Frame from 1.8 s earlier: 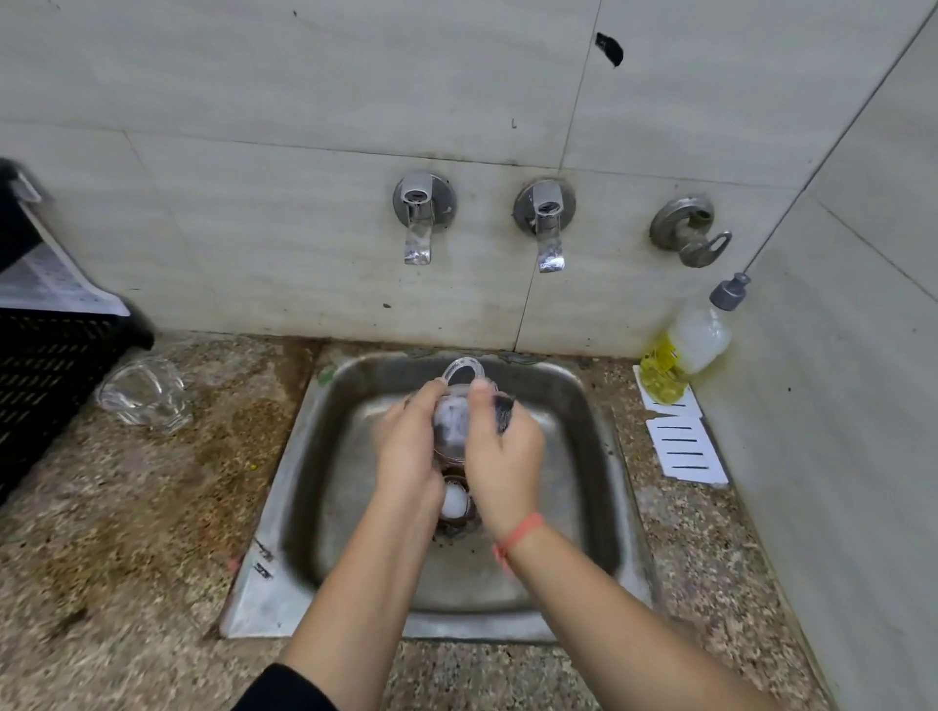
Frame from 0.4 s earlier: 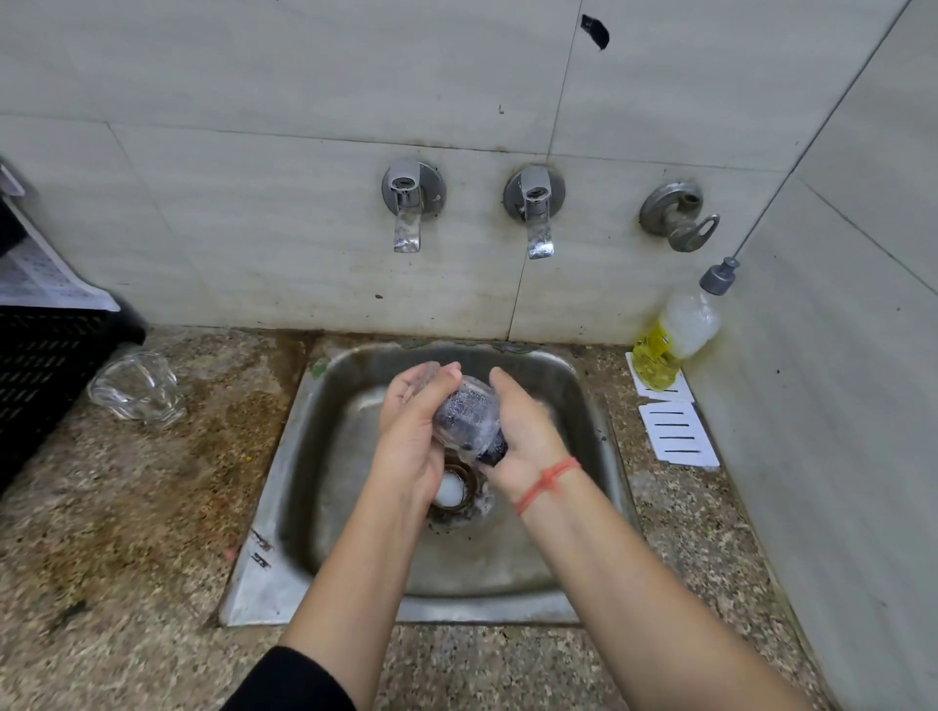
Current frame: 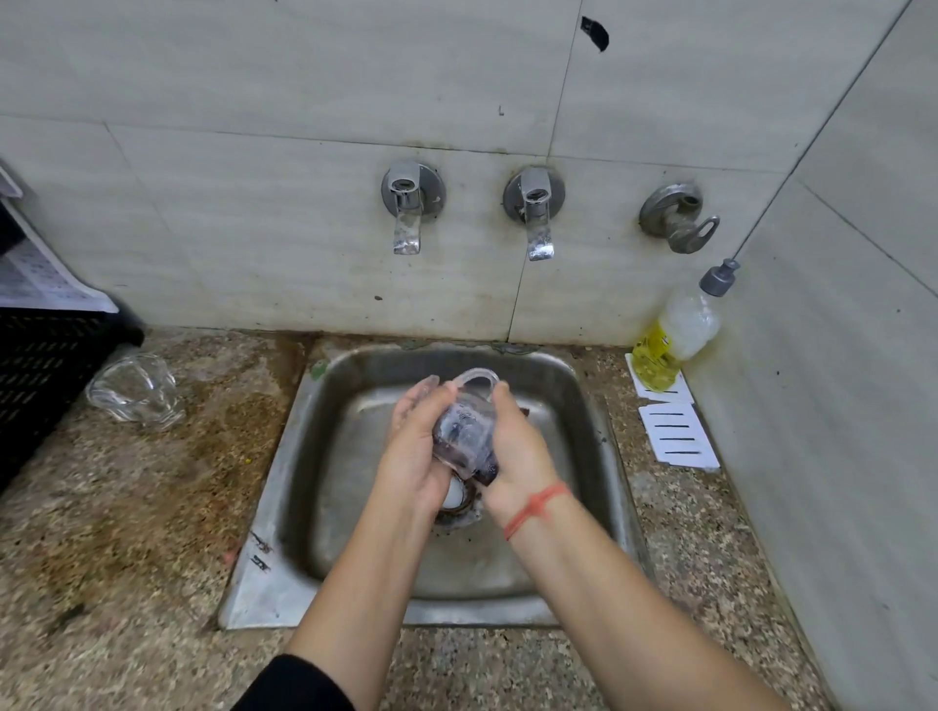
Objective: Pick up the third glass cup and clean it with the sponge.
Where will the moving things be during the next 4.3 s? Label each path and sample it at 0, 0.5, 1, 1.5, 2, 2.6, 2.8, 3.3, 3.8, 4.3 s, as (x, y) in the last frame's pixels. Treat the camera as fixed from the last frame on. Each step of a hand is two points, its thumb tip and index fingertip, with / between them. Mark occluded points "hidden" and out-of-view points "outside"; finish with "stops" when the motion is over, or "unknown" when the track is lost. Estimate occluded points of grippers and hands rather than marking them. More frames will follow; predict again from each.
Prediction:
clear glass cup with handle: (460, 425) (433, 424) (429, 416) (444, 405) (445, 410) (454, 413) (472, 424) (473, 427) (466, 415) (459, 410)
dark soapy sponge: (482, 460) (467, 429) (467, 425) (477, 424) (474, 433) (492, 400) (515, 445) (516, 450) (506, 443) (489, 413)
left hand: (454, 385)/(446, 382) (428, 381)/(431, 381) (417, 373)/(422, 372) (450, 377)/(421, 352) (456, 384)/(428, 362) (453, 374)/(431, 381) (488, 395)/(464, 371) (482, 407)/(469, 376) (478, 393)/(447, 368) (452, 368)/(441, 371)
right hand: (486, 384)/(447, 401) (459, 395)/(425, 399) (460, 395)/(420, 394) (471, 381)/(446, 399) (480, 395)/(464, 417) (488, 392)/(478, 422) (487, 399)/(461, 409) (485, 401)/(453, 410) (489, 385)/(450, 395) (490, 389)/(467, 398)

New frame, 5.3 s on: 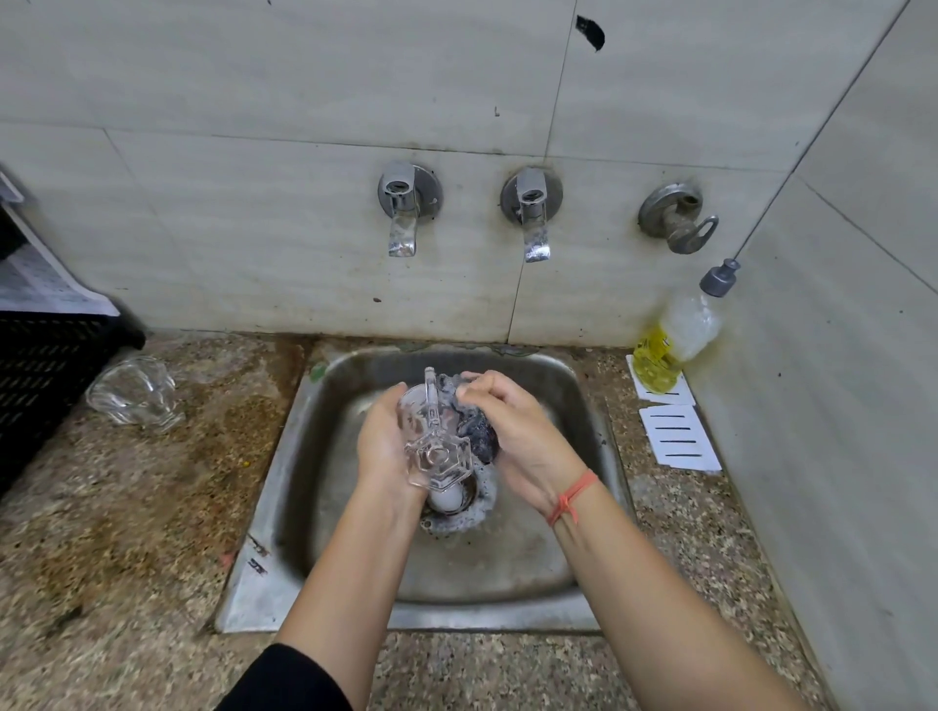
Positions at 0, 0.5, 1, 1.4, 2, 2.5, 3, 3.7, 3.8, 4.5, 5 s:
clear glass cup with handle: (434, 437) (422, 449) (419, 447) (426, 454) (415, 438) (432, 440) (434, 443) (439, 424) (445, 433) (431, 420) (430, 450)
dark soapy sponge: (475, 425) (466, 441) (460, 441) (468, 437) (462, 435) (478, 413) (478, 413) (487, 407) (485, 399) (483, 410) (466, 407)
left hand: (418, 390)/(435, 393) (427, 409)/(454, 417) (411, 407)/(424, 412) (432, 415)/(440, 417) (413, 408)/(436, 404) (425, 407)/(452, 402) (413, 419)/(427, 406) (400, 394)/(454, 395) (427, 373)/(469, 398) (425, 397)/(446, 385) (414, 383)/(435, 396)
right hand: (449, 394)/(455, 397) (443, 455)/(419, 388) (424, 429)/(421, 371) (434, 420)/(432, 383) (434, 407)/(432, 371) (458, 384)/(459, 359) (458, 385)/(462, 360) (466, 376)/(476, 362) (459, 368)/(470, 356) (456, 381)/(465, 358) (436, 382)/(448, 347)

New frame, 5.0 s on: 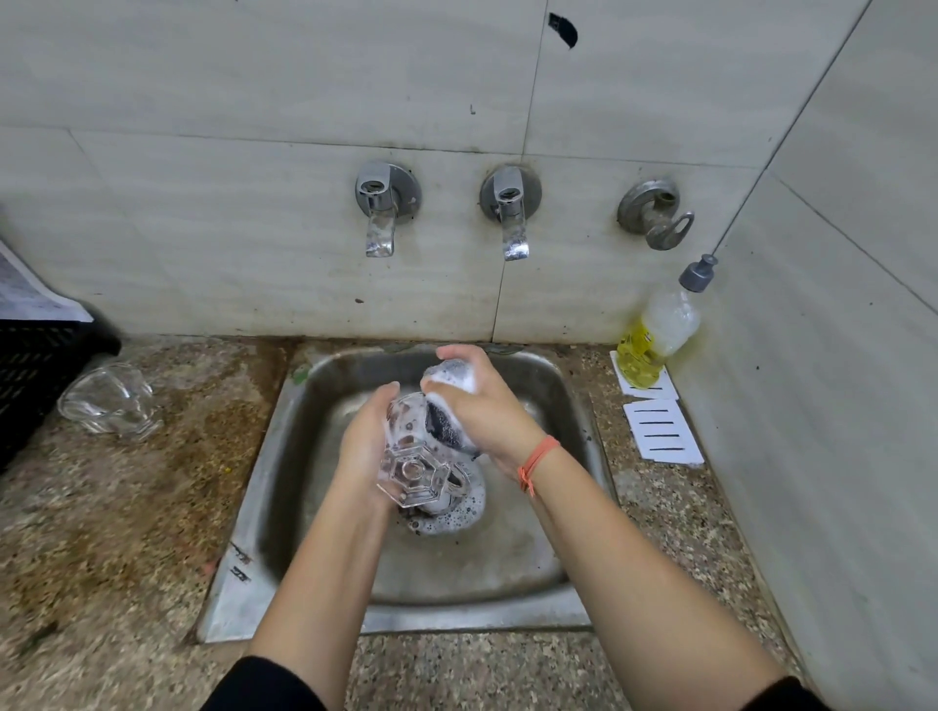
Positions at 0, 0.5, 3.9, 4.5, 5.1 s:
clear glass cup with handle: (413, 452) (393, 444) (413, 445) stops
dark soapy sponge: (448, 408) (448, 446) (464, 429) (459, 422) (458, 424)
left hand: (396, 385)/(417, 397) (402, 404)/(422, 409) (394, 398)/(403, 406) (386, 408)/(389, 414) (375, 405)/(407, 392)
right hand: (417, 383)/(429, 348) (414, 425)/(414, 366) (435, 410)/(406, 370) (424, 414)/(408, 380) (426, 403)/(425, 395)

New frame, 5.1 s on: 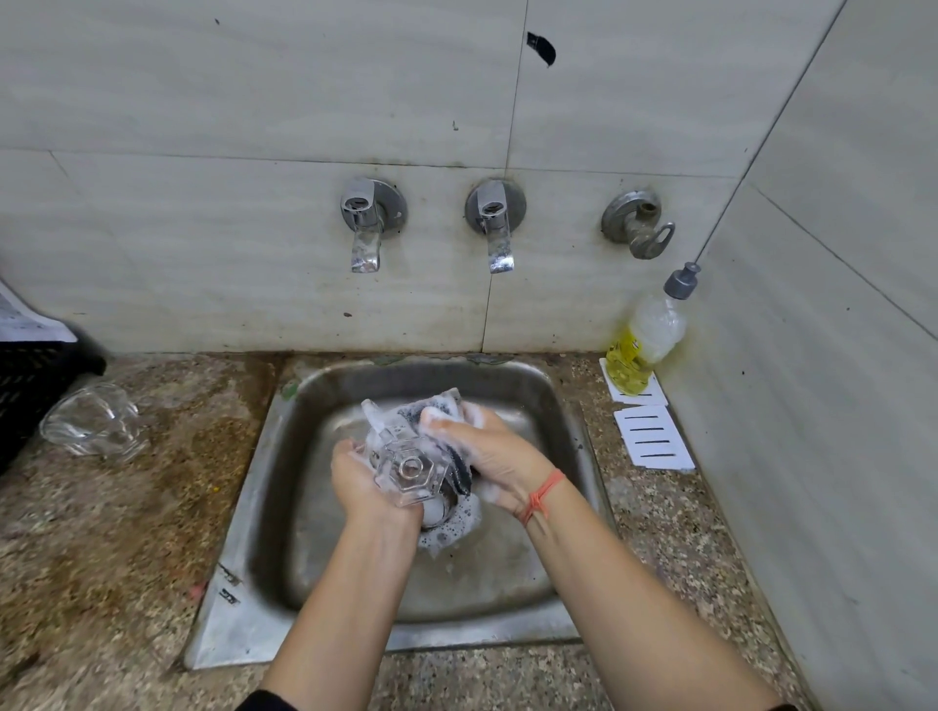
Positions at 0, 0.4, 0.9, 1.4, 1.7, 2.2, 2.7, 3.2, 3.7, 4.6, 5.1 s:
clear glass cup with handle: (406, 456) (397, 462) (413, 467) (433, 467) (413, 464) (413, 452) (424, 475) (407, 462) (420, 471) (404, 455) (409, 476)
dark soapy sponge: (447, 437) (449, 440) (460, 428) (464, 414) (468, 441) (466, 435) (451, 415) (461, 453) (466, 417) (459, 429) (444, 418)
left hand: (364, 420)/(395, 406) (363, 412)/(405, 417) (377, 439)/(392, 425) (407, 398)/(442, 419) (412, 415)/(432, 420) (399, 409)/(426, 410) (390, 400)/(422, 418) (384, 435)/(415, 436) (389, 416)/(421, 425) (367, 421)/(413, 413) (400, 399)/(423, 421)
right hand: (414, 417)/(414, 409) (411, 438)/(406, 414) (427, 419)/(416, 408) (432, 401)/(431, 387) (430, 432)/(434, 383) (425, 437)/(424, 380) (416, 410)/(425, 379) (425, 446)/(419, 393) (440, 416)/(434, 383) (427, 437)/(429, 379) (413, 423)/(425, 373)

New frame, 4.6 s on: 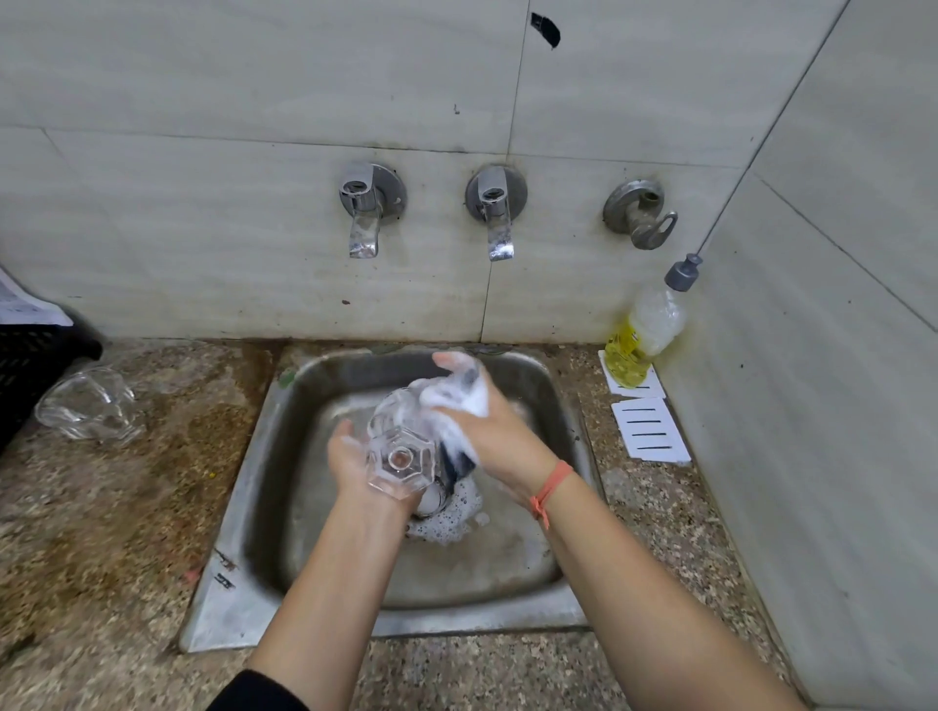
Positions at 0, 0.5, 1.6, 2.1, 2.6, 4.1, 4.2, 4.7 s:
clear glass cup with handle: (400, 443) (405, 464) (394, 438) (397, 437) (395, 438) (393, 417) (393, 414) (410, 414)
dark soapy sponge: (456, 418) (440, 407) (458, 439) (456, 403) (454, 425) (440, 414) (442, 416) (464, 475)
left hand: (364, 409)/(410, 401) (397, 387)/(419, 409) (345, 388)/(336, 421) (345, 407)/(393, 395) (394, 415)/(416, 397) (346, 387)/(371, 424) (342, 384)/(368, 431) (423, 403)/(402, 449)
right hand: (423, 425)/(426, 368) (409, 411)/(422, 361) (420, 434)/(412, 421) (442, 368)/(441, 370) (412, 415)/(414, 370) (430, 409)/(428, 404) (436, 404)/(419, 412) (411, 407)/(407, 446)

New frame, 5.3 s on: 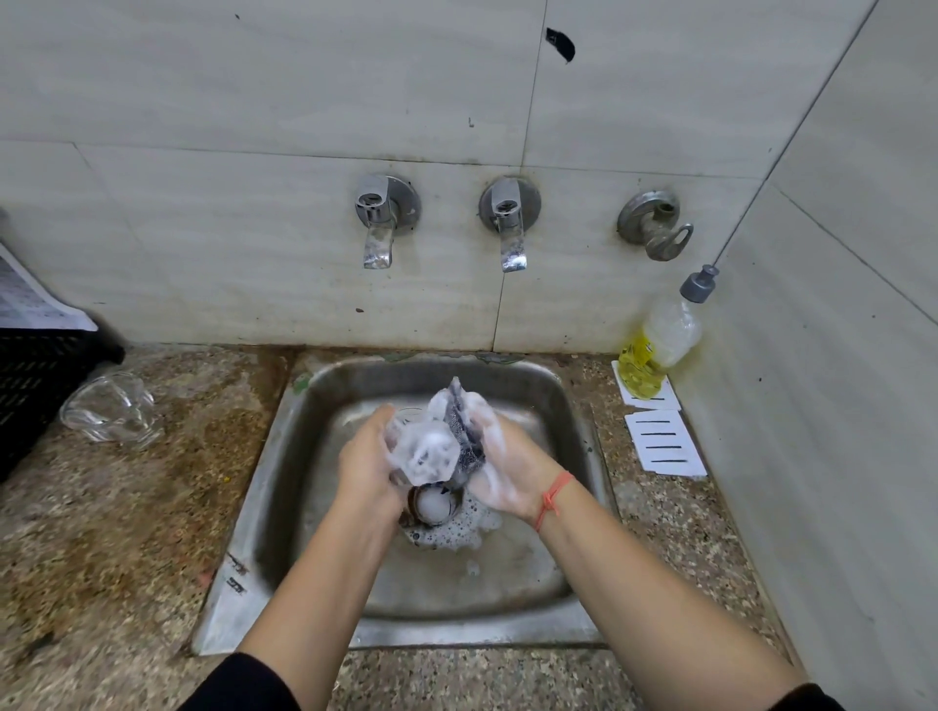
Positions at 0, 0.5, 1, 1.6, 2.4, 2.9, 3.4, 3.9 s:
clear glass cup with handle: (422, 446) (433, 436) (427, 439) (414, 432) (432, 405) (442, 418) (449, 412) (454, 398)
dark soapy sponge: (465, 428) (475, 448) (467, 397) (464, 425) (457, 437) (467, 417) (474, 424) (481, 415)
left hand: (398, 412)/(410, 423) (436, 398)/(432, 398) (406, 412)/(438, 416) (394, 405)/(435, 408) (417, 359)/(451, 367) (450, 372)/(456, 379) (444, 372)/(456, 381) (450, 368)/(462, 373)
right hand: (449, 393)/(422, 415) (438, 411)/(427, 424) (456, 418)/(484, 408) (447, 424)/(464, 418) (429, 442)/(429, 418) (447, 417)/(445, 404) (441, 420)/(454, 417) (465, 401)/(457, 400)

